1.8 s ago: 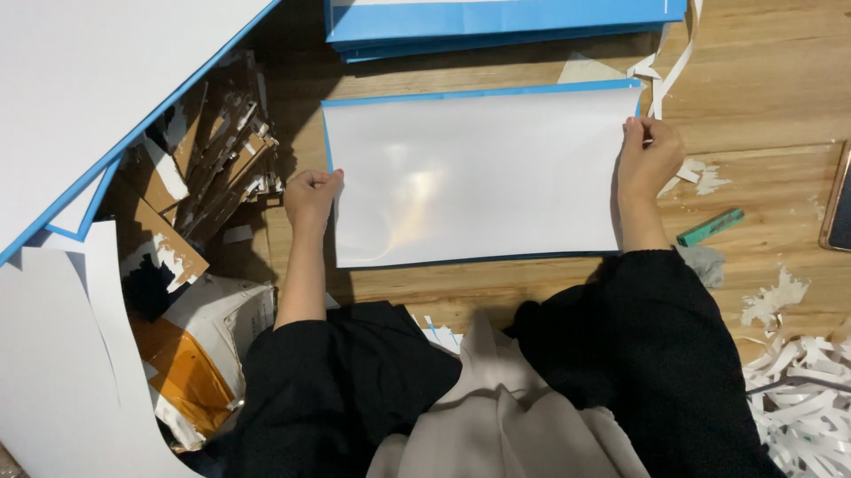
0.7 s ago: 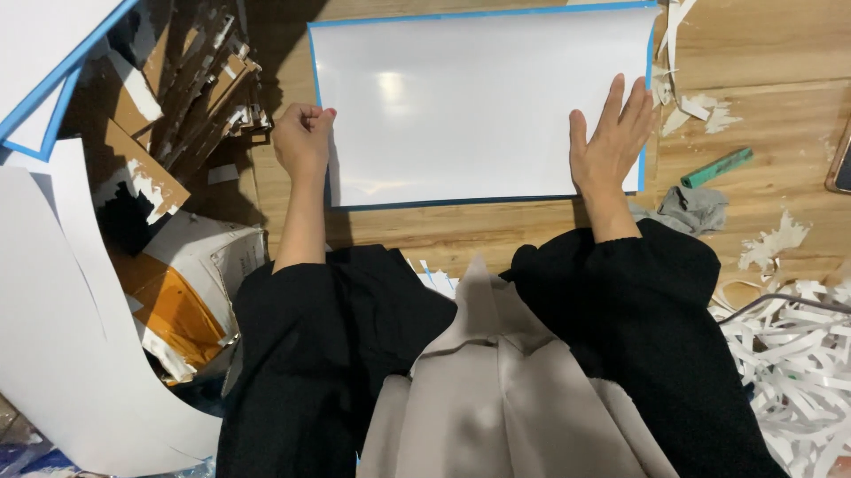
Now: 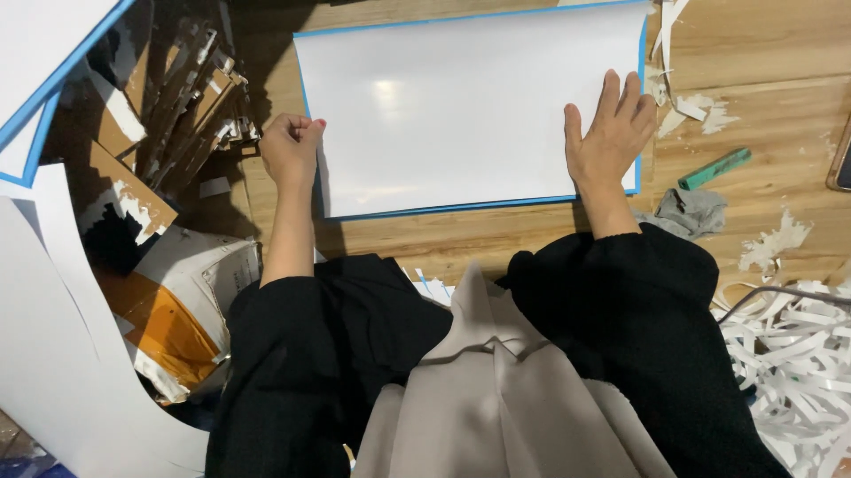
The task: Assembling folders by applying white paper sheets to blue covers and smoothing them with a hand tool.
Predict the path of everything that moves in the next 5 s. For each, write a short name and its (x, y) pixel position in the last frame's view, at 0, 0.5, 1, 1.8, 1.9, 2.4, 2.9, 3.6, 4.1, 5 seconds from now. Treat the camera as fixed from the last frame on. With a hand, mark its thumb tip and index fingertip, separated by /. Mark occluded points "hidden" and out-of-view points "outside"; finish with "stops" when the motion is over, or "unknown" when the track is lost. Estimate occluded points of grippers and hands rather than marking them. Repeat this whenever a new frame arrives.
left hand: (318, 123)/(311, 130) (317, 123)/(310, 128) (320, 122)/(313, 128) (317, 130)/(311, 134) (317, 130)/(311, 134) (319, 132)/(309, 135) (323, 133)/(314, 135) (327, 123)/(310, 70) (381, 93)/(353, 42) (463, 185)/(443, 138)
right hand: (568, 102)/(607, 72) (564, 105)/(605, 71) (566, 106)/(605, 72) (569, 118)/(619, 82) (569, 118)/(620, 82) (571, 116)/(619, 84) (569, 120)/(615, 87) (588, 76)/(613, 63) (516, 61)/(558, 14) (542, 157)/(602, 137)

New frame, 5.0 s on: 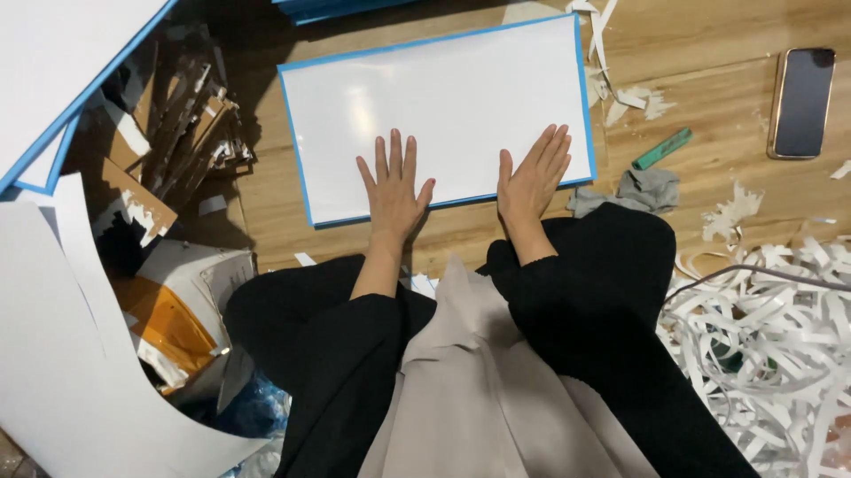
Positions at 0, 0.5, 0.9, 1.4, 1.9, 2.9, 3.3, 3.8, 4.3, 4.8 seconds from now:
small green smoothing tool: (662, 149) (662, 149) (669, 146) (436, 200) (588, 163) (366, 231) (523, 118) (310, 217) (282, 105) (334, 48)
left hand: (433, 177)/(412, 137) (445, 202)/(423, 148) (437, 194)/(417, 152) (397, 160)/(401, 155) (391, 149)/(393, 150) (412, 153)/(393, 142) (415, 216)/(407, 186) (429, 226)/(417, 212) (444, 218)/(425, 200) (418, 192)/(403, 181)
right hand: (502, 149)/(551, 125) (524, 134)/(566, 112) (646, 150)/(671, 141) (454, 220)/(440, 181) (573, 184)/(588, 155) (406, 238)/(392, 218) (518, 135)/(522, 106) (335, 217)/(315, 206) (305, 109)/(290, 102) (357, 63)/(347, 42)

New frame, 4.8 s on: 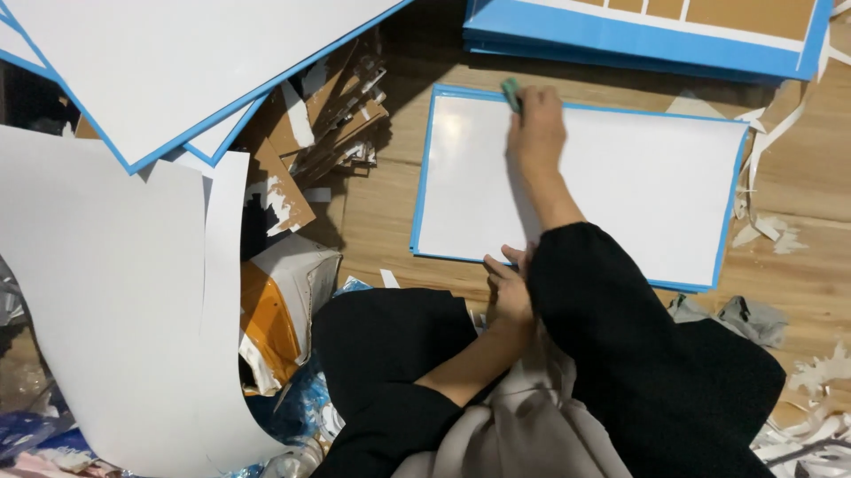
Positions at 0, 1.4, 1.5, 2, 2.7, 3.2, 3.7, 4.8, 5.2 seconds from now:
small green smoothing tool: (513, 100) (585, 174) (546, 202) (765, 227) (750, 156) (706, 326) (511, 261) (712, 250) (521, 111)
left hand: (522, 254)/(513, 239) (523, 260)/(514, 181) (520, 260)/(512, 181) (517, 261)/(506, 181) (526, 258)/(510, 179) (520, 261)/(508, 200) (493, 251)/(498, 211) (464, 246)/(485, 185) (459, 239)/(485, 186)
right hand: (520, 116)/(523, 95) (593, 189)/(606, 163) (560, 212)/(561, 189) (731, 226)/(788, 213) (758, 173)/(760, 151) (712, 322)/(712, 310) (523, 279)/(523, 252) (691, 250)/(712, 237) (529, 136)/(532, 98)

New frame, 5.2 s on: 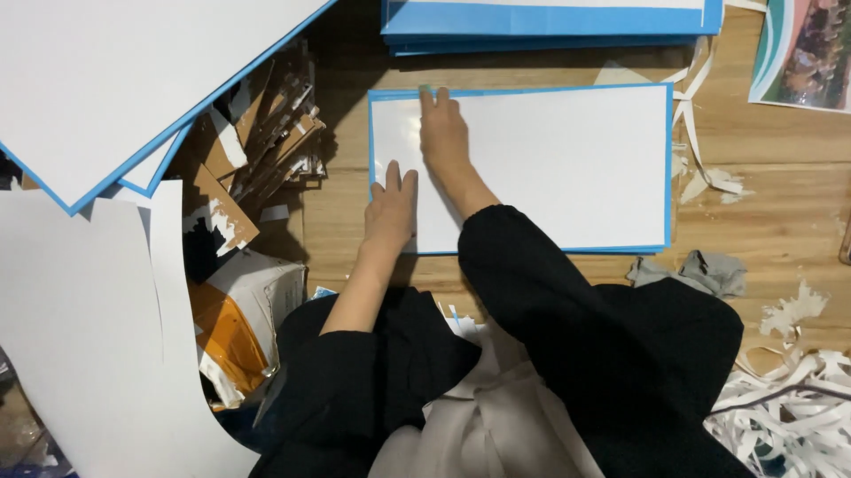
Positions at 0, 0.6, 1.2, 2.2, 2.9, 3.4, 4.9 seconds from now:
small green smoothing tool: (427, 100) (517, 87) (709, 164) (734, 199) stops
gray cloth rag: (699, 274) (699, 274) (699, 274) (517, 223) (493, 101) (529, 237) (564, 234)
left hand: (398, 228)/(410, 174) (397, 233)/(407, 175) (389, 235)/(401, 175) (477, 230)/(450, 184) (473, 231)/(449, 182) stops
right hand: (441, 121)/(434, 86) (514, 106)/(513, 81) (702, 161)/(731, 148) (526, 235)/(525, 228) (493, 112)/(487, 105) (527, 241)/(530, 238) (562, 225)/(562, 226)

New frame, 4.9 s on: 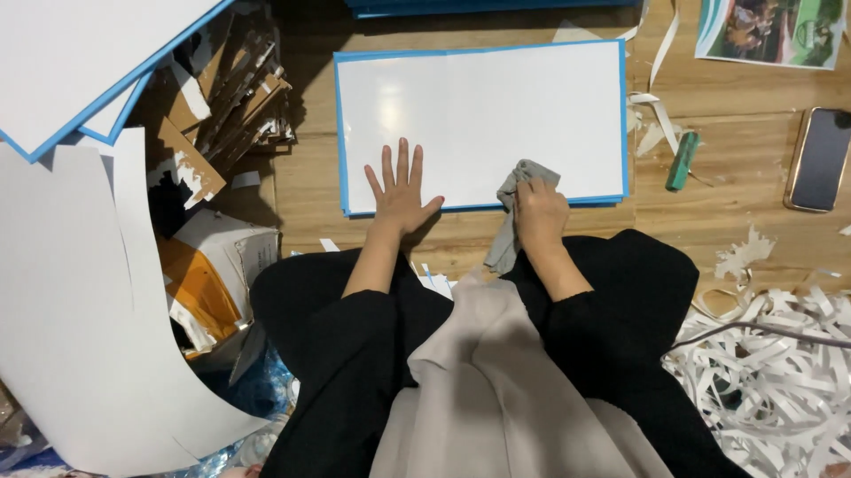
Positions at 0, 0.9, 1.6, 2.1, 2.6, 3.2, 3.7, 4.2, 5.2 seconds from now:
glossy white paper sheet: (483, 126) (483, 126) (483, 126) (474, 120) (482, 138) outside outside outside outside
blue-edged folder cover: (483, 126) (483, 126) (483, 126) (474, 120) (482, 138) outside outside outside outside
gray cloth rag: (523, 197) (521, 157) (706, 184) (737, 244) stops
left hand: (441, 196)/(419, 150) (440, 197)/(419, 151) (366, 181)/(326, 169) (344, 185)/(322, 180) (338, 178)/(333, 182) (90, 121)/(95, 93) (249, 34)/outside outside (466, 207)/(441, 159)
right hand: (522, 191)/(522, 192) (520, 150)/(517, 151) (723, 201)/(732, 202) (618, 179)/(620, 172) (656, 183)/(644, 176) (687, 194)/(650, 173) (606, 173)/(622, 161) (582, 167)/(610, 152) (662, 118)/(650, 125)

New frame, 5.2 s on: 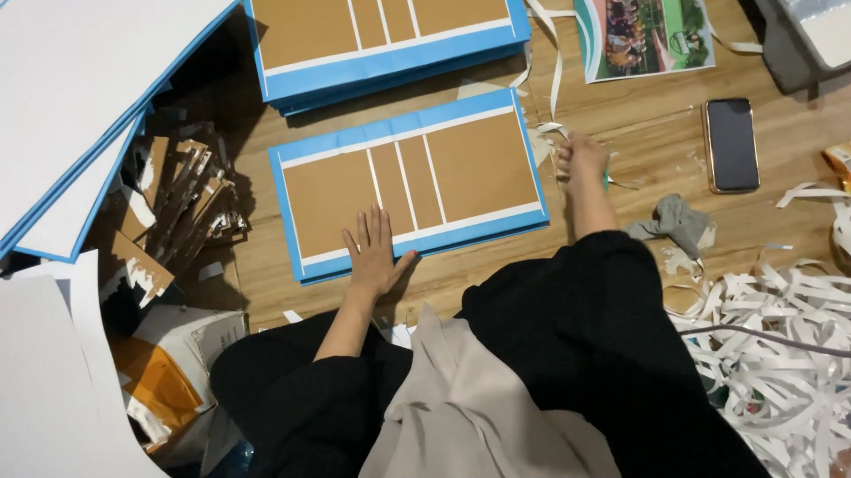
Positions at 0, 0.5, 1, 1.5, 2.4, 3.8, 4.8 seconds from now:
photo-printed sheet with white back: (645, 33) (645, 33) (608, 39) (553, 48) (390, 138) (431, 202) (439, 200)
left hand: (415, 250)/(384, 212) (419, 260)/(385, 222) (420, 247)/(385, 218) (510, 55)/(487, 58) (180, 181)/(170, 185) (291, 207)/(287, 213) (296, 209)/(295, 216)
right hand: (574, 133)/(567, 141) (615, 84)/(606, 83) outside (462, 141)/(482, 122) (562, 144)/(560, 142) (539, 154)/(547, 154) (540, 156)/(547, 156)

